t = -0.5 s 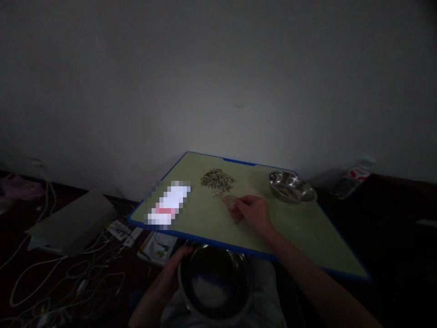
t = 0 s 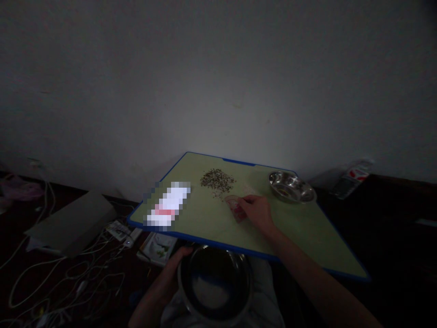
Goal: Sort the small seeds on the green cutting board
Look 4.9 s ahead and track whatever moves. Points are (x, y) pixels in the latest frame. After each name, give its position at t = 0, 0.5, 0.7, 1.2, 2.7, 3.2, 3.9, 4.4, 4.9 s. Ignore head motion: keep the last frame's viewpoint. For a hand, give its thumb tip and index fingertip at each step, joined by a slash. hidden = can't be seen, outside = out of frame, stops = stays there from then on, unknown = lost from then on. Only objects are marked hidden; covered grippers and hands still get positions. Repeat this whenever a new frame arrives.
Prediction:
clear pinkish plastic scraper: (235, 207) (252, 199) (255, 196) (235, 190) (218, 189) (217, 189) (217, 188) (216, 189) (213, 190)
left hand: (194, 249)/(199, 257) (195, 248)/(200, 252) (194, 248)/(198, 253) (194, 249)/(199, 254) (192, 248)/(195, 253) (191, 243)/(197, 243) (194, 250)/(198, 255) stops
right hand: (239, 200)/(236, 206) (257, 193)/(255, 196) (260, 190)/(257, 194) (239, 186)/(238, 193) (220, 184)/(219, 185) (221, 185)/(219, 185) (221, 185)/(218, 184) (219, 187)/(215, 185) (223, 193)/(212, 187)

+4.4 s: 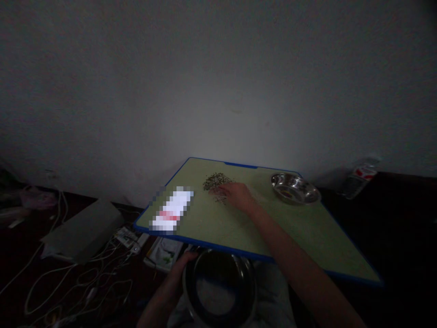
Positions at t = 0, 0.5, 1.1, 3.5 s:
clear pinkish plastic scraper: (218, 193) (216, 194) (220, 199) (218, 203)
right hand: (222, 191)/(217, 189) (226, 197)/(214, 191) (227, 196)/(220, 196) (227, 199)/(217, 200)

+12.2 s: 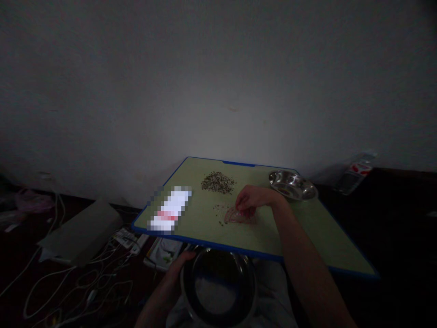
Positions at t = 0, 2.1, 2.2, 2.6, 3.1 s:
clear pinkish plastic scraper: (238, 216) (234, 223) (234, 223) (232, 215) (228, 205)
right hand: (239, 212)/(238, 213) (236, 221)/(235, 217) (235, 220)/(235, 216) (227, 211)/(233, 209) (225, 198)/(227, 201)

